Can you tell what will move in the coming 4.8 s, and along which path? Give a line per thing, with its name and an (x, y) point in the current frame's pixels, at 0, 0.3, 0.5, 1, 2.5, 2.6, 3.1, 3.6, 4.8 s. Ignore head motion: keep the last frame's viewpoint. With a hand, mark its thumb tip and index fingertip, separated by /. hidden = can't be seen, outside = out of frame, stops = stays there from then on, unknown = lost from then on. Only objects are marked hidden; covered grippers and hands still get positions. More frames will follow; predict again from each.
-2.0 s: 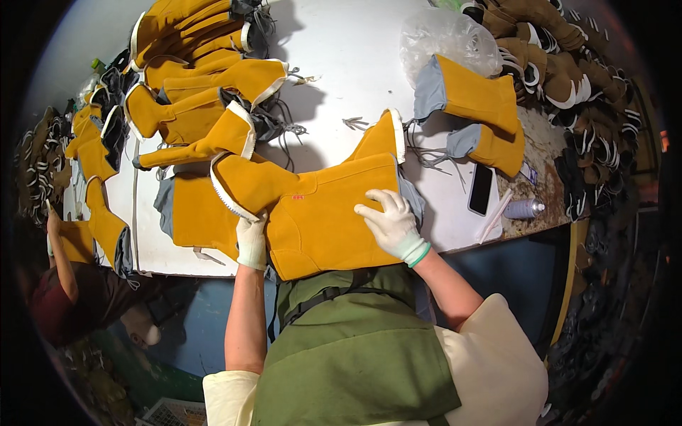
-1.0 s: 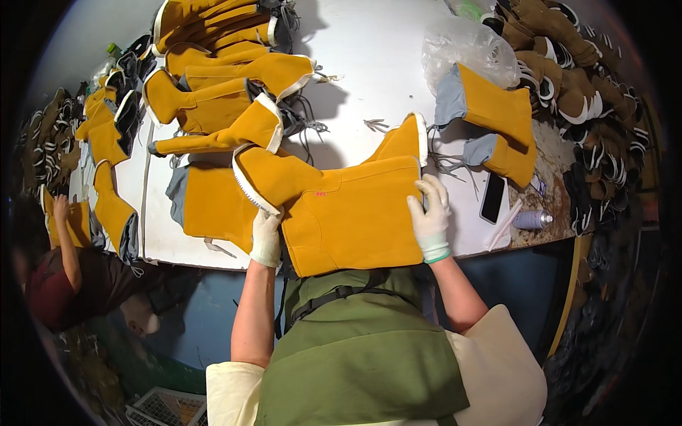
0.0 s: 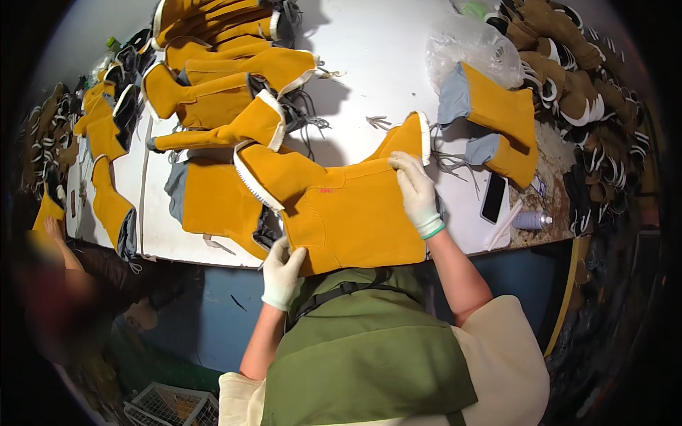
yellow suede boot upper with grey cuff: (343, 215) (352, 218) (355, 216) (347, 223) (291, 321) stops
yellow suede boot upper with grey cuff: (227, 133) (227, 133) (227, 133) (227, 133) (210, 158) (222, 155) (301, 145) (287, 168) (267, 179)
left hand: (300, 247)/(296, 234) (303, 251)/(297, 238) (299, 252)/(279, 232) (253, 237)/(235, 221) (240, 219)/(234, 187) (253, 223)/(247, 190) (199, 212)/(186, 190) (206, 206)/(208, 180) (194, 207)/(204, 189)
right hand: (400, 173)/(392, 163) (401, 177)/(391, 168) (405, 176)/(395, 166) (352, 213)/(350, 182) (304, 137)/(293, 125) (322, 141)/(310, 123) (396, 128)/(386, 103) (384, 121)/(371, 106) (346, 120)/(338, 112)

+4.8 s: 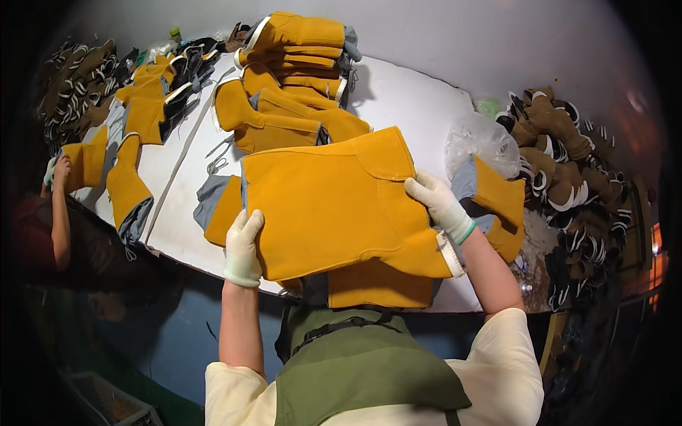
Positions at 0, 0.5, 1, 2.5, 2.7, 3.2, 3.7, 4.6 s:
yellow suede boot upper with grey cuff: (332, 208) (341, 203) (330, 202) (300, 171) (307, 179) (322, 185) (326, 193) (286, 172)
left hand: (256, 212)/(264, 202) (288, 260)/(283, 230) (272, 243)/(273, 230) (235, 205)/(238, 192) (250, 210)/(252, 199) (248, 210)/(259, 199) (230, 217)/(233, 205) (322, 275)/(287, 239)
right hand: (405, 179)/(393, 173) (407, 181)/(394, 182) (400, 192)/(392, 179) (377, 171)/(351, 163) (363, 188)/(349, 171) (378, 196)/(369, 178) (385, 203)/(378, 185) (366, 227)/(369, 206)

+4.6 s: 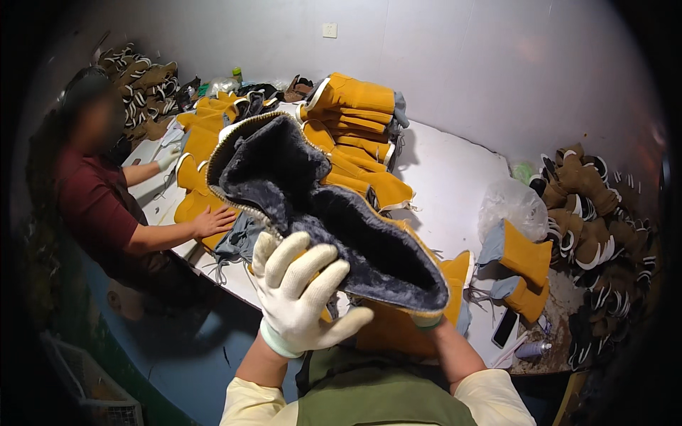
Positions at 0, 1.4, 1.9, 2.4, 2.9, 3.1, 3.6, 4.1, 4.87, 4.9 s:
yellow suede boot upper with grey cuff: (336, 224) (392, 219) (382, 225) (381, 225) (379, 222) (382, 217) (396, 219) (403, 227) (396, 228) (396, 228)
left hand: (363, 305)/(343, 272) (313, 275)/(302, 255) (351, 237)/(352, 242) (376, 257)/(337, 211) (347, 243)/(350, 234) (355, 237)/(364, 234) (389, 242)/(391, 237) (405, 257)/(383, 229) (367, 234)/(361, 218) (374, 235)/(365, 216)
right hand: (400, 278)/(405, 261) (429, 230)/(415, 225) (418, 234)/(397, 230) (410, 242)/(393, 236) (414, 240)/(394, 234) (408, 245)/(385, 249) (390, 272)/(411, 243) (423, 256)/(422, 247) (433, 249)/(432, 241) (433, 248)/(431, 241)

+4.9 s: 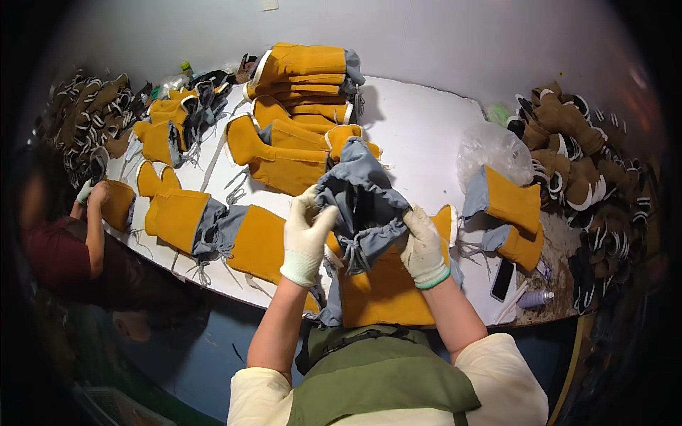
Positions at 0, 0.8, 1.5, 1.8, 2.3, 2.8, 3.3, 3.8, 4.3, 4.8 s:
yellow suede boot upper with grey cuff: (358, 197) (359, 188) (314, 200) (318, 215) (349, 230) (366, 238) (374, 241) (372, 198) (391, 202) (394, 272)
left hand: (333, 209)/(321, 190) (331, 200)/(325, 186) (258, 207)/(263, 195) (249, 241)/(252, 228) (254, 249)/(257, 235) (274, 231)/(278, 214) (283, 215)/(293, 202) (299, 168)/(295, 147) (307, 166)/(312, 141) (303, 248)/(309, 234)
right hand: (404, 212)/(401, 204) (404, 204)/(397, 180) (389, 199)/(402, 178) (417, 191)/(407, 183) (433, 222)/(425, 207) (452, 229)/(444, 215) (459, 224)/(447, 216) (479, 179)/(458, 173) (498, 191)/(479, 181) (477, 261)/(466, 251)

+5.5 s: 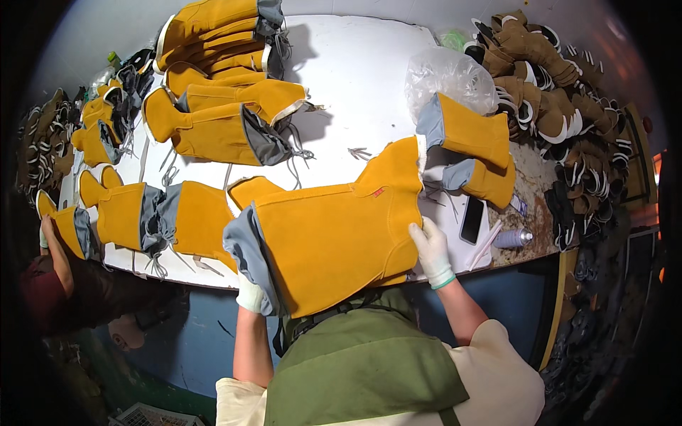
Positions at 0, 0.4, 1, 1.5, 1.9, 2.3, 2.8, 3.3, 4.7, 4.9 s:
yellow suede boot upper with grey cuff: (328, 240) (320, 232) (312, 220) (297, 207) (287, 201) (289, 209) (293, 242) stops
yellow suede boot upper with grey cuff: (202, 220) (202, 220) (202, 220) (202, 220) (202, 220) (202, 220) (202, 220) (201, 222) (165, 261) (166, 260)
left hand: (255, 258)/(262, 247) (242, 260)/(251, 247) (243, 261)/(258, 245) (253, 259)/(254, 249) (303, 247)/(287, 220) (291, 246)/(282, 221) (215, 269)/(216, 272) (216, 238)/(215, 234) (244, 290)/(232, 264) (210, 261)/(193, 238)
right hand: (411, 225)/(407, 219) (410, 238)/(408, 237) (409, 233)/(409, 231) (341, 225)/(348, 191) (331, 220)/(336, 185) (325, 215)/(332, 183) (345, 213)/(348, 181) (307, 236)/(303, 206) (244, 215)/(233, 214) (249, 213)/(235, 210)

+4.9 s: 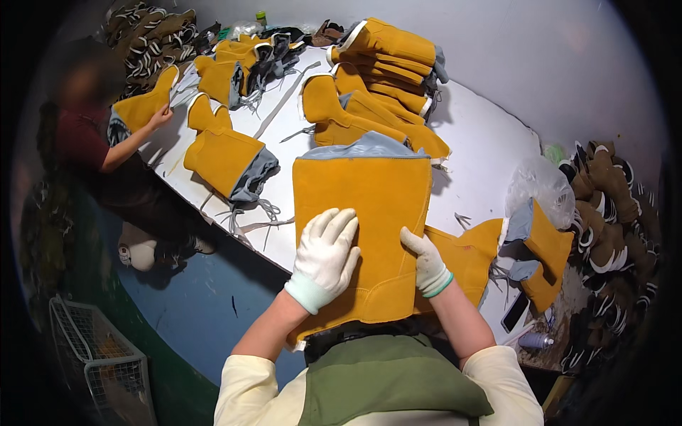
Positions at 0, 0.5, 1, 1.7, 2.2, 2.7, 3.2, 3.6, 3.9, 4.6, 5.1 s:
yellow suede boot upper with grey cuff: (360, 229) (379, 229) (422, 219) (434, 217) (438, 213) (436, 213) (436, 213) (451, 217) (463, 216) (480, 237) (504, 253)
left hand: (353, 249)/(355, 222) (350, 288)/(359, 281) (325, 298)/(306, 250) (312, 287)/(316, 243) (397, 254)/(400, 225) (404, 260)/(410, 230) (418, 300)/(433, 284) (370, 308)/(370, 292) (362, 271)/(360, 253) (382, 273)/(378, 249) (425, 334)/(446, 305)
right hand: (403, 227)/(384, 219) (424, 222)/(404, 216) (469, 216)/(448, 207) (478, 220)/(460, 208) (477, 227)/(461, 213) (477, 233)/(459, 217) (480, 230)/(459, 214) (490, 235)/(472, 219) (503, 240)/(487, 221) (520, 260)/(507, 234) (507, 229)/(499, 219)

